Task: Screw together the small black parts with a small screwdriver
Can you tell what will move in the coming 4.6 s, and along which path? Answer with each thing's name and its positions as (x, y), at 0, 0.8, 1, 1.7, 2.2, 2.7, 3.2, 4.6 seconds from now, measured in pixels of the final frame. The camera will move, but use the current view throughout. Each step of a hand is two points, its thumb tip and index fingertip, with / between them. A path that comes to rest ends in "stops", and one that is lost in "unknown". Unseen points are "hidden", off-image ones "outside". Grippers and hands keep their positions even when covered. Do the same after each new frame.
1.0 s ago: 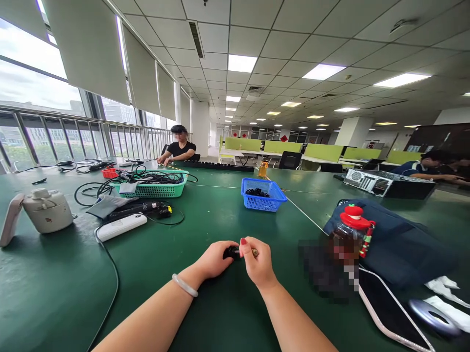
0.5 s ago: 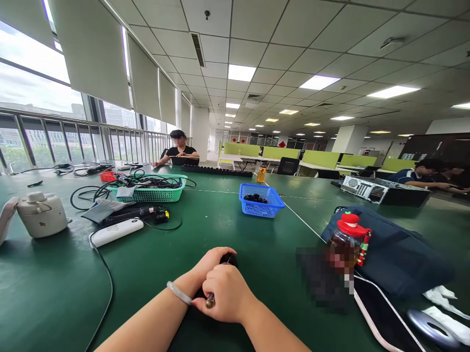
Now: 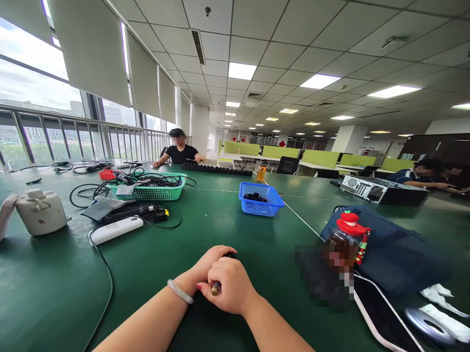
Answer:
small clear-handled screwdriver: (217, 285) (221, 282) (223, 280) (229, 276) (228, 272) (222, 274) (218, 278) (232, 256)
black plastic housing part: (229, 256) hidden hidden hidden (224, 254) (220, 249) stops
left hand: (229, 266)/(238, 254) (228, 263)/(238, 254) (231, 264)/(239, 255) (234, 266)/(236, 264) (230, 263)/(235, 256) (218, 254)/(227, 246) (213, 254)/(225, 244) (219, 252)/(226, 246)
right hand: (201, 284)/(216, 290) (207, 274)/(219, 287) (212, 267)/(221, 283) (217, 262)/(222, 279) (218, 258)/(226, 277) (211, 270)/(218, 281) (208, 274)/(214, 284) (221, 250)/(224, 258)

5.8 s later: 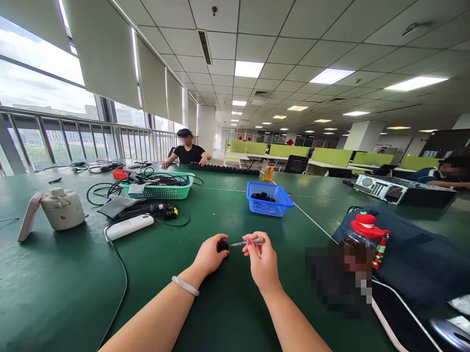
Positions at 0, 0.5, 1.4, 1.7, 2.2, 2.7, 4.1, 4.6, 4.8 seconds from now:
small clear-handled screwdriver: (248, 242) (244, 246) (226, 259) hidden hidden hidden (239, 253) (242, 247) (242, 248)
left hand: (225, 253)/(228, 238) (224, 255)/(233, 241) (228, 258)/(235, 246) (225, 254)/(234, 247) (227, 256)/(235, 247) (228, 257)/(236, 248) (228, 253)/(236, 246) stops
right hand: (248, 239)/(248, 241) (241, 243)/(240, 244) (233, 261)/(221, 263) (222, 270)/(213, 276) (226, 270)/(215, 274) (227, 269)/(215, 272) (232, 249)/(230, 249) (236, 246)/(235, 244) (239, 245)/(234, 243)

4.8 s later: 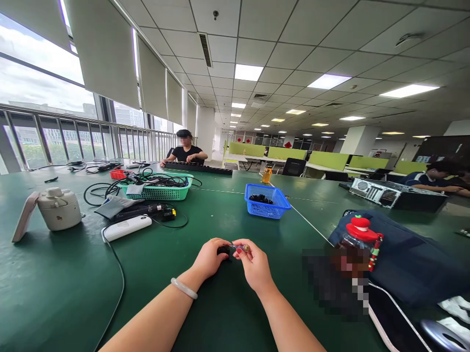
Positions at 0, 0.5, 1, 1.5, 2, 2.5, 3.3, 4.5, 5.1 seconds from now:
small clear-handled screwdriver: (241, 249) (243, 244) (238, 251) (241, 249) (238, 253) (239, 251) (240, 252) (214, 278) hidden
right hand: (238, 246)/(233, 244) (244, 244)/(239, 243) (237, 252)/(229, 250) (242, 249)/(235, 250) (238, 253)/(229, 254) (240, 250)/(233, 251) (240, 251)/(233, 251) (219, 276)/(210, 284) (229, 266)/(216, 269)

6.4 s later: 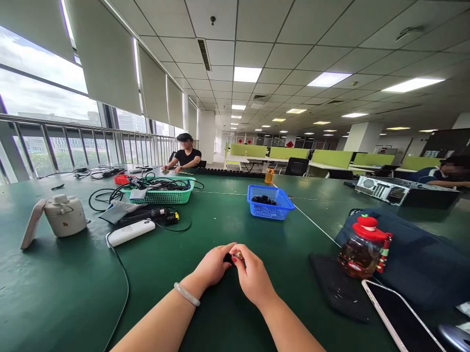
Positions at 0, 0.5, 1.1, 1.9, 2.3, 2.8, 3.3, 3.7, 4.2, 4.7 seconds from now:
small clear-handled screwdriver: (238, 254) (246, 249) (255, 249) (254, 247) (257, 245) (258, 246) (261, 246) (259, 247) (257, 248) (246, 258)
black plastic housing part: (228, 258) (232, 256) (234, 256) (228, 257) (229, 257) (232, 260) (233, 256) (187, 240) (158, 233) (161, 229)
left hand: (230, 263)/(238, 245) (232, 261)/(241, 251) (231, 260)/(241, 251) (219, 247)/(225, 246) (225, 249)/(224, 247) (239, 263)/(239, 256) (240, 256)/(239, 253) (192, 244)/(192, 240) (160, 236)/(164, 235) (164, 227)/(167, 225)
right hand: (237, 255)/(230, 254) (241, 246)/(241, 249) (252, 246)/(249, 246) (252, 243)/(249, 246) (258, 239)/(256, 242) (260, 238)/(258, 241) (264, 237)/(262, 240) (264, 237)/(262, 240) (261, 238)/(259, 241) (256, 238)/(254, 244)

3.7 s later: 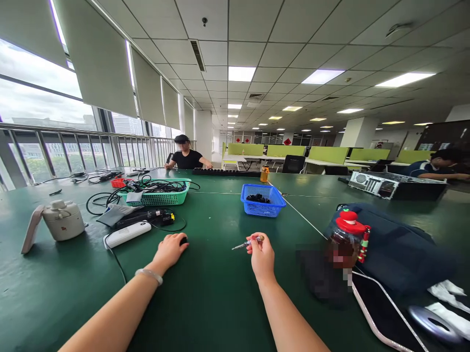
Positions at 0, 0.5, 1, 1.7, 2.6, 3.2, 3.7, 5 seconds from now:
small clear-handled screwdriver: (248, 243) (246, 245) (236, 254) stops
black plastic housing part: (182, 241) (155, 235) (157, 230) (151, 235) (147, 243) (147, 243) (147, 243) (151, 239)
left hand: (187, 244)/(187, 240) (157, 237)/(160, 237) (160, 229)/(163, 227) (148, 231)/(155, 226) (140, 244)/(153, 230) (137, 250)/(155, 231) (143, 240)/(154, 230) (157, 235)/(151, 237)

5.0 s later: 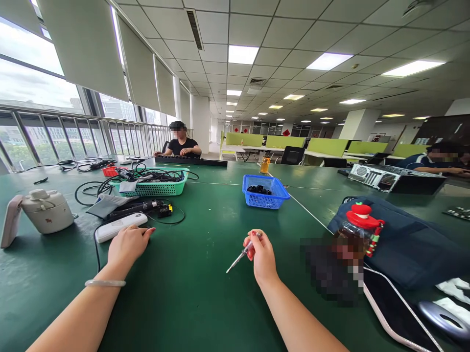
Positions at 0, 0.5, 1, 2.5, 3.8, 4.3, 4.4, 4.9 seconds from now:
small clear-handled screwdriver: (244, 253) hidden hidden (250, 262) (247, 254) (254, 241) (250, 242) (246, 236)
black plastic housing part: (145, 233) (149, 236) (149, 233) (147, 238) (141, 237) (225, 254) (223, 253) (220, 250)
left hand: (152, 229)/(146, 230) (157, 233)/(152, 227) (152, 235)/(151, 226) (150, 238)/(144, 224) (148, 234)/(144, 224) (222, 263)/(233, 241) (222, 262)/(232, 240) (223, 257)/(231, 239)

